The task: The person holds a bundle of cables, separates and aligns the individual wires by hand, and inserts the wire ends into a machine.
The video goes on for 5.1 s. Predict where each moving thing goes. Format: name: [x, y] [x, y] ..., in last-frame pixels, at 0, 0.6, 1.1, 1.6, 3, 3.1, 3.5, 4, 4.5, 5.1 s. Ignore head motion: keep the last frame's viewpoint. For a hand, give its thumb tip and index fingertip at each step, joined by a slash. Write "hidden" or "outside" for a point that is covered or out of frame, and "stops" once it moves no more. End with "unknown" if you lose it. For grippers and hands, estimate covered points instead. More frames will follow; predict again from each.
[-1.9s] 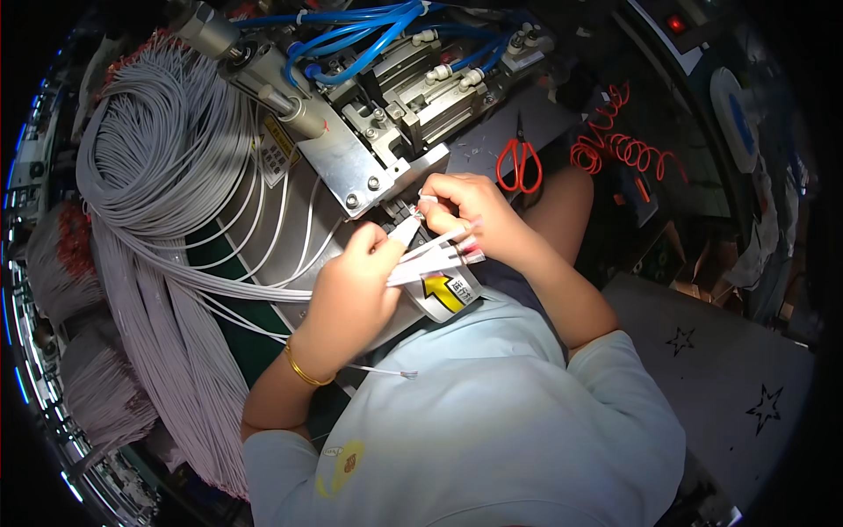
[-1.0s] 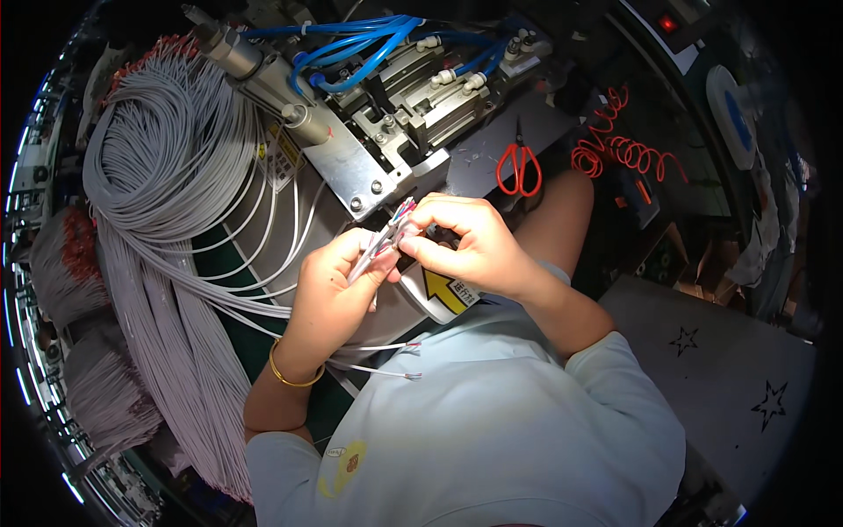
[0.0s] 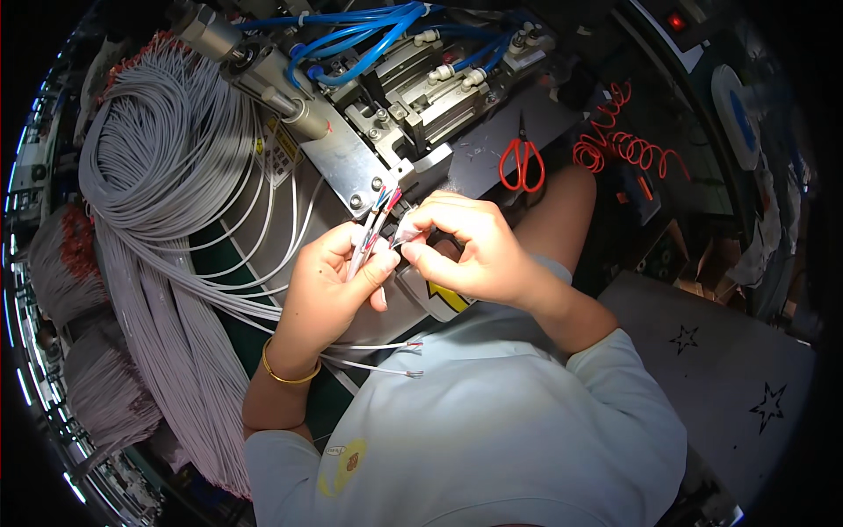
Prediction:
bunch of grey cables with colored wire ends: [367, 240] [373, 242] [371, 246] [373, 244] [393, 248] [410, 264] [415, 265] [415, 261] [381, 253] [383, 256]
left hand: [393, 255]/[388, 255] [398, 258]/[393, 258] [393, 254]/[392, 254] [395, 253]/[394, 253] [376, 264]/[374, 245] [396, 280]/[397, 258] [401, 280]/[402, 255] [405, 268]/[401, 249] [403, 255]/[401, 249] [407, 265]/[399, 263]
right hand: [412, 246]/[411, 235] [408, 253]/[410, 247] [408, 243]/[410, 233] [405, 247]/[405, 238] [422, 204]/[430, 209] [423, 202]/[430, 206] [422, 201]/[429, 200] [424, 210]/[432, 210] [416, 250]/[415, 235] [417, 256]/[421, 245]

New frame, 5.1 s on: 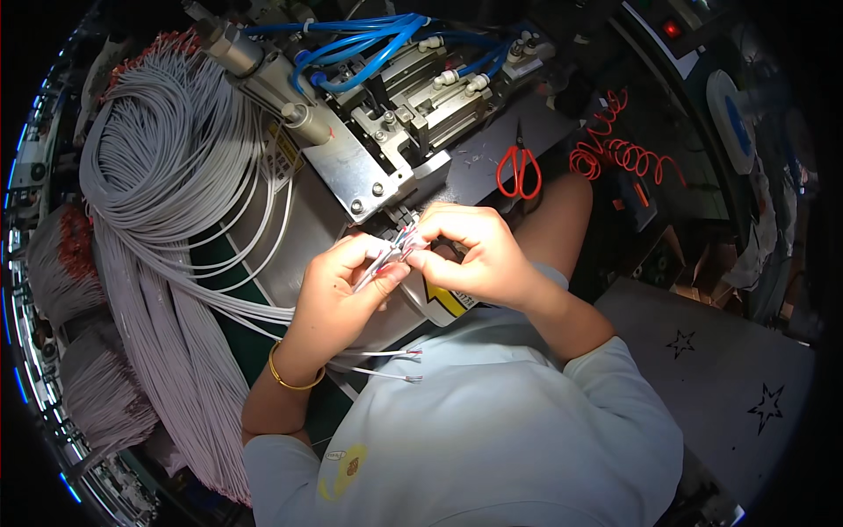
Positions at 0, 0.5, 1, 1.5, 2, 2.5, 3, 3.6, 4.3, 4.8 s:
bunch of grey cables with colored wire ends: [382, 261] [380, 262] [376, 255] [383, 247] [407, 266] [412, 265] [380, 257] [380, 253] [384, 257] [375, 247]
left hand: [405, 270]/[398, 268] [401, 262]/[397, 261] [393, 259]/[395, 260] [382, 257]/[374, 260] [400, 288]/[399, 266] [407, 278]/[402, 261] [398, 265]/[391, 256] [402, 262]/[400, 260] [401, 274]/[395, 274] [382, 259]/[378, 255]
right hand: [415, 261]/[420, 250] [411, 244]/[419, 245] [420, 236]/[419, 233] [425, 213]/[430, 214] [421, 211]/[430, 214] [424, 221]/[429, 222] [413, 246]/[419, 238] [410, 255]/[410, 249] [420, 264]/[421, 253] [427, 216]/[433, 218]

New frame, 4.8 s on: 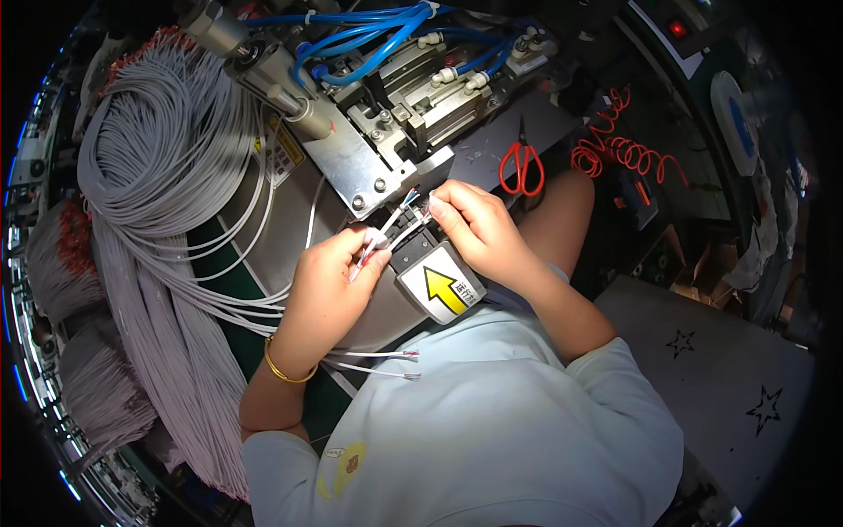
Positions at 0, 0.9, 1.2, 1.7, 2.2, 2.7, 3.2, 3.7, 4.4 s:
bunch of grey cables with colored wire ends: [377, 244] [411, 263] [410, 264] [410, 264] [381, 240] [365, 239] [367, 247] [372, 246] [376, 243]
left hand: [383, 256]/[379, 251] [413, 270]/[400, 261] [413, 271]/[400, 262] [414, 270]/[401, 258] [394, 259]/[381, 249] [383, 250]/[372, 246] [382, 256]/[373, 248] [385, 259]/[376, 250] [389, 258]/[380, 246]
right hand: [430, 213]/[436, 215] [427, 211]/[428, 201] [428, 211]/[429, 205] [426, 206]/[429, 199] [438, 212]/[447, 214] [381, 503]/[421, 496] outside/[509, 503] outside/[575, 526] [687, 495]/[582, 498]

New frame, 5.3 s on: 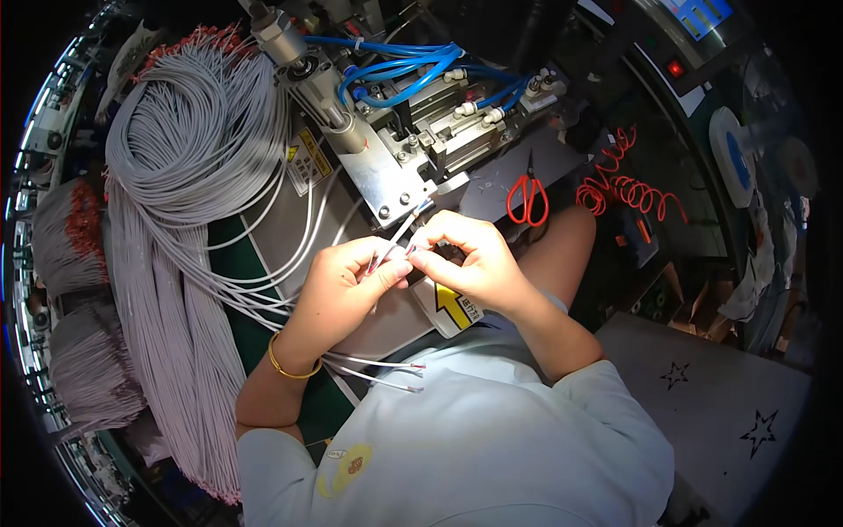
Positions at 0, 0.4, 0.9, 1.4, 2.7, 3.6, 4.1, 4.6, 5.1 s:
bunch of grey cables with colored wire ends: [390, 248] [395, 253] [397, 263] [398, 255] [410, 250] [402, 263] stops
right hand: [414, 259]/[416, 256] [421, 265]/[425, 263] [427, 247]/[428, 244] [439, 230]/[445, 232] [446, 225]/[451, 223] [429, 266]/[438, 264] [427, 251]/[430, 252] [430, 254]/[431, 251] [431, 246]/[430, 244]

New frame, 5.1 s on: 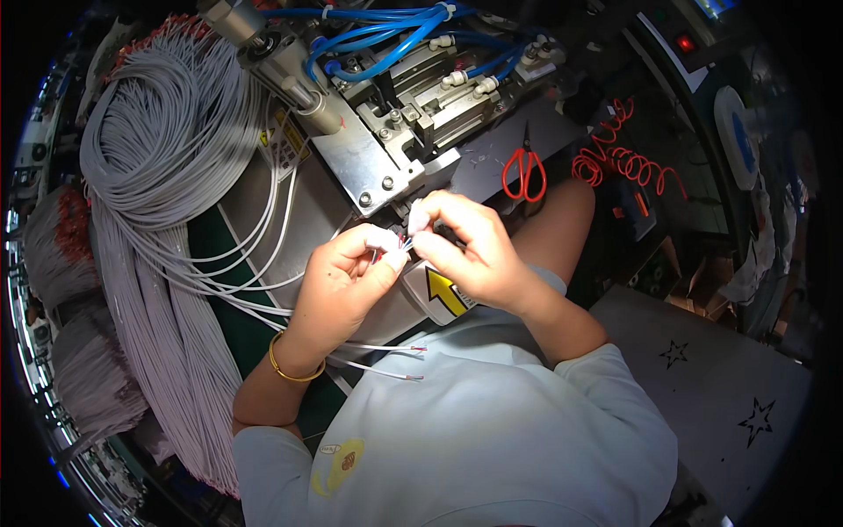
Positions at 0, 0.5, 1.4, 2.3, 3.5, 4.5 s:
bunch of grey cables with colored wire ends: [391, 249] [392, 246] [393, 240] [404, 235] [399, 247] [403, 232]
left hand: [400, 259]/[403, 251] [398, 254]/[401, 252] [387, 250]/[380, 249] [405, 256]/[397, 240] [406, 264]/[399, 264] [403, 266]/[389, 258]
right hand: [421, 232]/[420, 229] [427, 232]/[428, 228] [433, 210]/[439, 214] [430, 216]/[438, 210] [422, 256]/[428, 248] [430, 208]/[433, 212]

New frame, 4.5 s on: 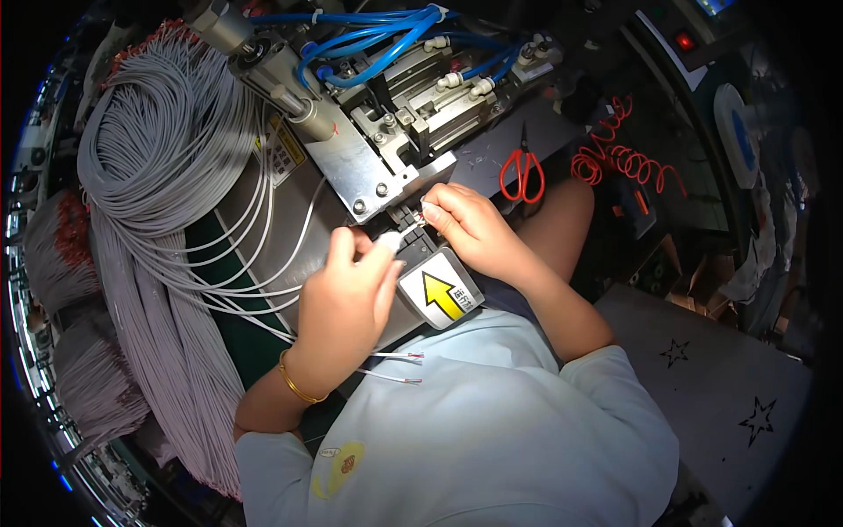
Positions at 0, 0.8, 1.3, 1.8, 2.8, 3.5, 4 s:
bunch of grey cables with colored wire ends: [399, 237] [374, 318] [392, 255] [396, 260] [396, 240] [406, 238] [379, 249]
left hand: [399, 271]/[385, 264] [406, 314]/[399, 309] [393, 264]/[392, 258] [398, 263]/[401, 271] [381, 261]/[373, 258] [417, 268]/[400, 261] [409, 343]/[408, 325]
right hand: [425, 213]/[429, 216] [438, 212]/[441, 211] [408, 259]/[412, 246] [411, 261]/[411, 256] [422, 209]/[435, 216] [424, 208]/[428, 204] [441, 191]/[445, 201]

